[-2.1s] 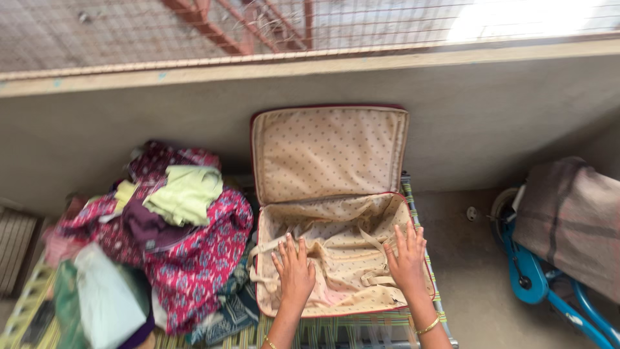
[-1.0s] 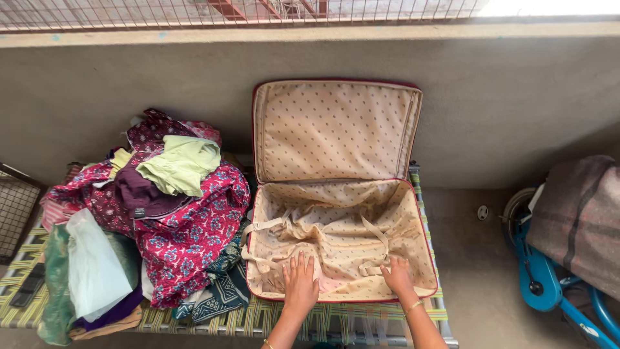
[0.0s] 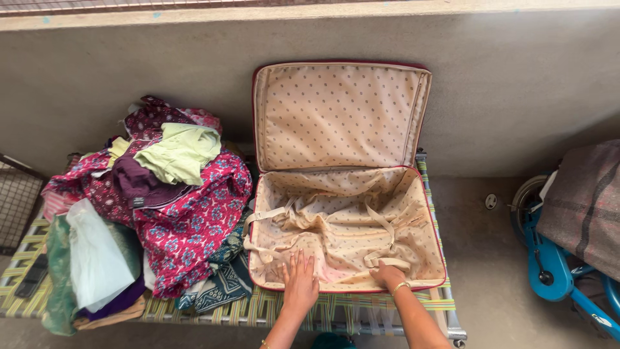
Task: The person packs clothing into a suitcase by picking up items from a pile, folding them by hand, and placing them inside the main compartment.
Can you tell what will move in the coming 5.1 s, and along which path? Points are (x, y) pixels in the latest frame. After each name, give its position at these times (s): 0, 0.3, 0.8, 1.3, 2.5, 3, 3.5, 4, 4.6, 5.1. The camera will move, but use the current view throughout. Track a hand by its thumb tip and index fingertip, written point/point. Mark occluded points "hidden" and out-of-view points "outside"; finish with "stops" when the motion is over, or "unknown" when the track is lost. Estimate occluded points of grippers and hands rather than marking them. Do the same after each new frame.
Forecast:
beige suitcase strap: (387, 250) (386, 243) (386, 243) (405, 225) (404, 231) (433, 234) stops
beige suitcase strap: (249, 231) (249, 231) (249, 231) (249, 231) (248, 235) (247, 227) (230, 223) (233, 234) (236, 234) (223, 245)
left hand: (315, 279)/(310, 256) (315, 276)/(311, 252) (320, 269)/(315, 247) (325, 242)/(321, 246) (263, 242)/(251, 235) (252, 224)/(252, 219) (230, 208)/(222, 201) (255, 232)/(247, 225) (250, 231)/(250, 227) (300, 248)/(296, 232)
right hand: (368, 270)/(378, 258) (368, 259)/(379, 239) (368, 268)/(375, 260) (415, 214)/(413, 208) (408, 228)/(404, 222) (438, 223)/(466, 206) (334, 244)/(338, 226) (254, 248)/(261, 233) (250, 250)/(251, 250) (305, 261)/(308, 240)

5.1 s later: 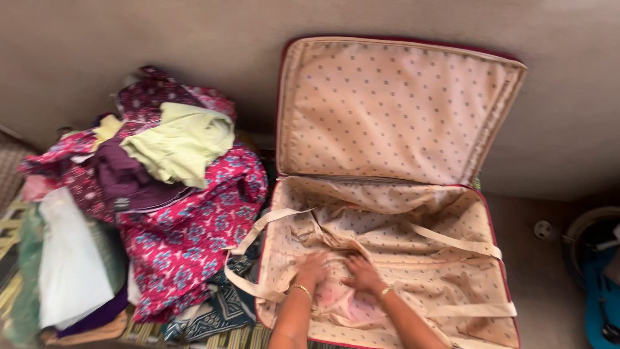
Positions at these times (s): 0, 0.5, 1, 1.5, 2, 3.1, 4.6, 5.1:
left hand: (332, 264)/(328, 243) (345, 237)/(341, 221) (304, 244)/(304, 222) (335, 277)/(339, 259) (361, 285)/(352, 258) (370, 218)/(368, 214) (335, 337)/(326, 307) (394, 319)/(365, 299)
right hand: (338, 281)/(341, 255) (378, 238)/(376, 223) (448, 246)/(452, 234) (361, 293)/(359, 267) (389, 304)/(396, 277) (371, 224)/(372, 217) (435, 344)/(441, 323) outside/(422, 310)

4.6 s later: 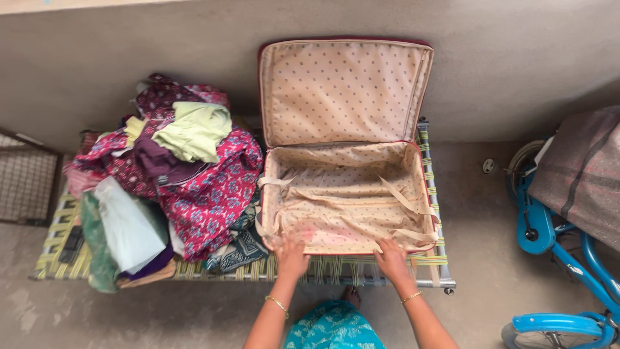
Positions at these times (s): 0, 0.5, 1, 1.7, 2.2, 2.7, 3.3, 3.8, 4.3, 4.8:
light green shirt: (196, 130) (196, 130) (196, 130) (196, 130) (196, 130) (196, 130) (180, 134) (248, 174) (286, 141) (268, 162)
left hand: (309, 257)/(302, 240) (339, 233)/(325, 228) (333, 214)/(329, 207) (261, 199)/(263, 194) (223, 164)/(214, 156) (210, 155)/(205, 147) (177, 136)/(185, 117) (178, 126)/(181, 116) (274, 145)/(281, 144) (270, 120)/(277, 127)
right hand: (372, 250)/(377, 237) (344, 250)/(351, 221) (353, 233)/(361, 209) (301, 199)/(307, 181) (257, 178)/(259, 167) (261, 180)/(263, 174) (228, 169)/(238, 133) (282, 154)/(280, 148) (264, 174)/(261, 157) (271, 181)/(274, 168)

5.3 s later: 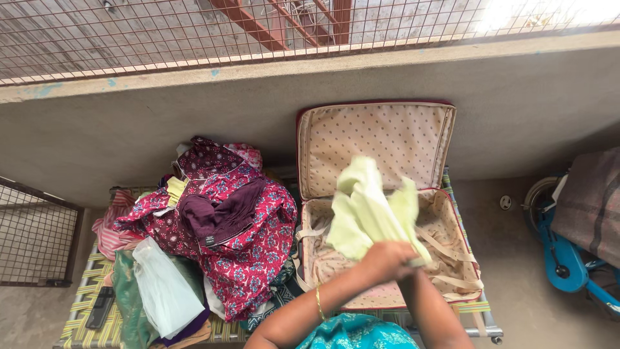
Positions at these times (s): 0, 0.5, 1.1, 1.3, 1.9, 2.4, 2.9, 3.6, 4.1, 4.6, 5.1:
light green shirt: (373, 213) (403, 213) (348, 218) (350, 217) (365, 201) (340, 211) (365, 230) (358, 216) (349, 213) (361, 223) (345, 225)
left hand: (419, 272)/(421, 262) (410, 287)/(432, 283) (321, 196)/(320, 193) (317, 194)/(320, 192) (297, 179)/(306, 180) (368, 199)/(366, 199) (353, 202)/(353, 200) (345, 220)/(352, 212) (352, 232)/(351, 205) (295, 211)/(294, 194) (320, 198)/(334, 202)
right hand: (372, 210)/(364, 210) (404, 195)/(398, 188) (348, 219)/(341, 211) (360, 221)/(350, 212) (422, 204)/(425, 203) (369, 213)/(361, 204) (357, 209)/(348, 203) (419, 187)/(422, 171) (371, 218)/(366, 215) (401, 205)/(396, 200) (380, 212)/(376, 206)

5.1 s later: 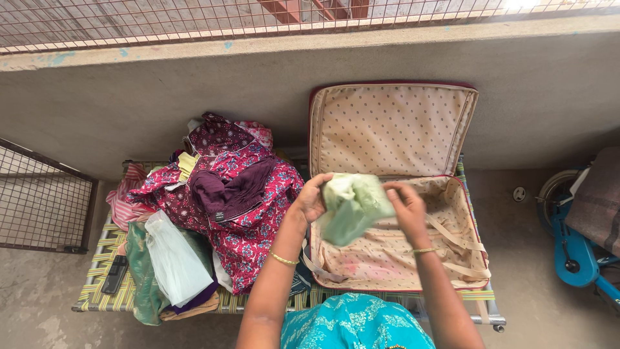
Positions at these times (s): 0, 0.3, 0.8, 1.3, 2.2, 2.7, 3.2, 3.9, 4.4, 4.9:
light green shirt: (353, 204) (340, 216) (360, 208) (354, 206) (349, 208) (363, 220) (372, 204) (309, 189) (275, 207) (261, 240)
left hand: (329, 176)/(343, 180) (348, 177)/(363, 194) (362, 199)/(355, 213) (339, 182)/(350, 180) (350, 210)/(359, 189) (357, 226)/(356, 210) (319, 190)/(320, 173) (245, 182)/(246, 179) (231, 225)/(215, 218) (225, 244)/(221, 245)
right hand: (389, 191)/(385, 186) (362, 208)/(353, 205) (358, 200)/(347, 206) (391, 196)/(405, 194) (374, 205)/(377, 190) (386, 182)/(388, 180) (410, 175)/(412, 172) (356, 165)/(355, 157) (323, 176)/(320, 171) (306, 205)/(297, 201)

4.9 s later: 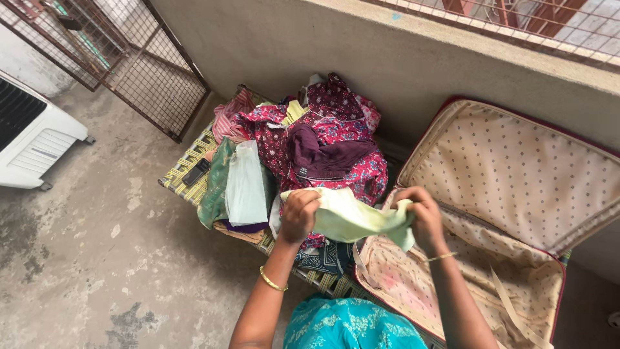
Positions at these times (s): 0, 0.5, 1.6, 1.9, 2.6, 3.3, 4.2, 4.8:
light green shirt: (351, 215) (360, 235) (407, 233) (403, 223) (396, 233) (399, 213) (321, 188) (315, 148)
left hand: (319, 202)/(319, 201) (348, 208)/(349, 207) (362, 193)/(362, 190) (363, 194)/(364, 185) (358, 190)/(356, 188) (357, 187)/(360, 180) (275, 164)/(274, 161) (293, 157)/(278, 156)
right hand: (407, 207)/(399, 199) (382, 211)/(381, 199) (443, 219)/(434, 208) (426, 228)/(429, 208) (428, 218)/(429, 213) (448, 227)/(442, 195) (378, 147)/(379, 143) (346, 154)/(353, 145)

